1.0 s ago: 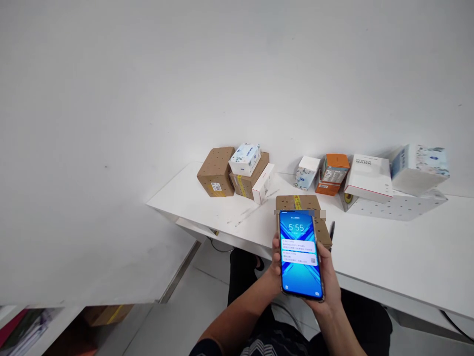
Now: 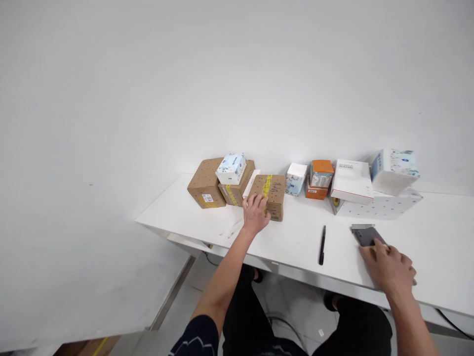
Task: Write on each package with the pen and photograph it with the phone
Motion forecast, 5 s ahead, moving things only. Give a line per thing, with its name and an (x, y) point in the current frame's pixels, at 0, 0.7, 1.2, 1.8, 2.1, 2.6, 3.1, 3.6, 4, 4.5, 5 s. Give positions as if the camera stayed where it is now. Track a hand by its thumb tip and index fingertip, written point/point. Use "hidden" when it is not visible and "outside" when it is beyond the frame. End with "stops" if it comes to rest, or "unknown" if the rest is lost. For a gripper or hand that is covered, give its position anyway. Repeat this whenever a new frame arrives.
smartphone with picture case: (376, 247) (383, 255) stops
cardboard box with yellow tape and handwriting: (267, 196) (271, 186) stops
white and blue tissue pack: (296, 179) (298, 176) (300, 177) (265, 205) (283, 238) (285, 243) (292, 244) (298, 245) (297, 238) (295, 242) (295, 238)
left hand: (266, 211)/(268, 198) (305, 180)/(298, 170) (289, 180)/(284, 166) (262, 208)/(254, 198) (267, 235)/(262, 226) (261, 241)/(266, 239) (289, 259)/(289, 245) (279, 251)/(281, 244) (280, 254)/(286, 250) (277, 244)/(283, 238) (274, 246)/(280, 241)
right hand: (363, 246)/(374, 241) (337, 248)/(335, 248) (340, 248)/(337, 248) (340, 248)/(337, 248) (341, 248)/(339, 248) (310, 255)/(308, 246) (306, 263)/(302, 256) (315, 261)/(312, 249) (315, 254)/(308, 243) (310, 246)/(302, 238) (313, 249)/(304, 241)

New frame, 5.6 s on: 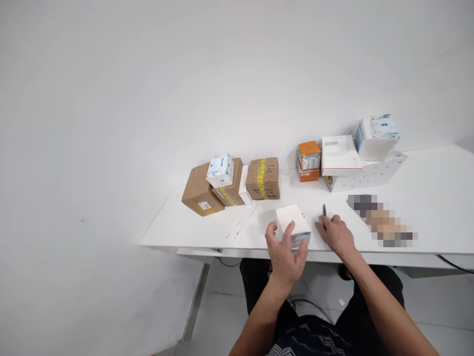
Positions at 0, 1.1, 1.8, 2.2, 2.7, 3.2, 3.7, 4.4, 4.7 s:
white and blue tissue pack: (293, 225) (285, 226) (281, 223) stops
black pen: (325, 218) (326, 216) (309, 210) (303, 210) (298, 210) (307, 211) (298, 212) stops
left hand: (302, 239)/(292, 223) (288, 236)/(288, 227) (297, 235)/(294, 225) stops
right hand: (320, 222)/(321, 218) (318, 210)/(315, 208) (293, 207)/(295, 214) (290, 209)/(292, 214) (288, 210)/(290, 215) (293, 209)/(296, 213) (289, 210)/(291, 216) (293, 208)/(295, 213) (293, 208)/(295, 213)

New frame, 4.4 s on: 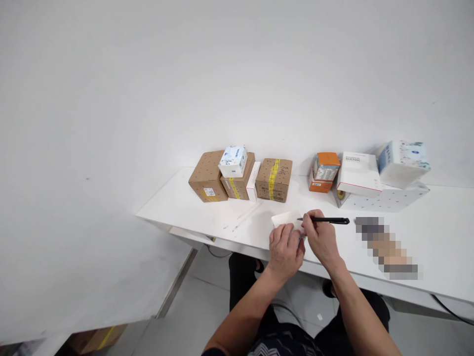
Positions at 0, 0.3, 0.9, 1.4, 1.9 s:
black pen: (324, 220) (322, 219) (331, 223) (321, 229) (322, 232)
right hand: (304, 215)/(305, 221) (304, 215)/(305, 221) (314, 213)/(313, 218) (325, 229)/(317, 218) (355, 232)/(368, 224)

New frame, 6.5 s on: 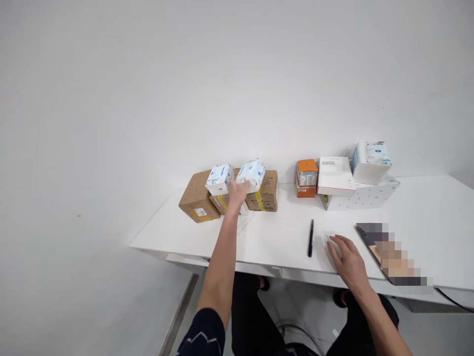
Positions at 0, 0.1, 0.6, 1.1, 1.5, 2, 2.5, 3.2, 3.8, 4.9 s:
white and blue tissue pack: (248, 181) (245, 176) (244, 175) (244, 173) (258, 175) stops
small orange printed box: (307, 172) (307, 172) (307, 172) (307, 172) (307, 172) (307, 170) (288, 224) (280, 240) (283, 245) (286, 244)
right hand: (330, 244)/(329, 238) (331, 242)/(329, 239) (332, 241)/(330, 241) (331, 242)/(330, 241) (331, 242)/(329, 242) (332, 241)/(329, 241) (333, 242)/(331, 243) (314, 254)/(309, 252) (294, 269)/(293, 251) (295, 260)/(296, 244)

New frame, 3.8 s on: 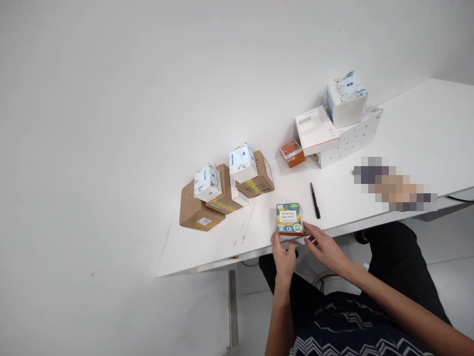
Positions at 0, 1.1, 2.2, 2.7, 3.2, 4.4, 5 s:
black pen: (315, 201) (315, 201) (315, 201) (315, 201) (316, 200) (315, 200) (344, 204)
small orange printed box: (290, 220) (291, 218) (289, 213) (280, 218) (281, 217) (289, 214) (288, 212)
left hand: (290, 239)/(279, 226) (290, 234)/(287, 225) (289, 226)/(277, 212) (291, 230)/(283, 219) (295, 229)/(284, 219) (304, 226)/(278, 209) (288, 230)/(290, 223)
right hand: (306, 237)/(300, 222) (305, 229)/(301, 214) (297, 224)/(294, 211) (300, 228)/(303, 237) (319, 202)/(313, 203) (309, 197)/(304, 195) (325, 199)/(319, 203)

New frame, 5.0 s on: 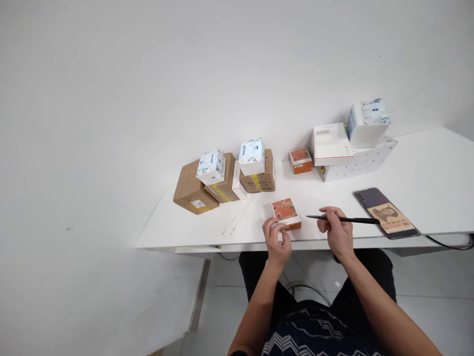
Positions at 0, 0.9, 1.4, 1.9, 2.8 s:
black pen: (343, 219) (311, 212) (307, 213) (325, 215) (310, 209)
right hand: (327, 210)/(320, 212) (293, 213)/(294, 218) (291, 214)/(292, 218) (311, 206)/(308, 202) (362, 209)/(386, 200)

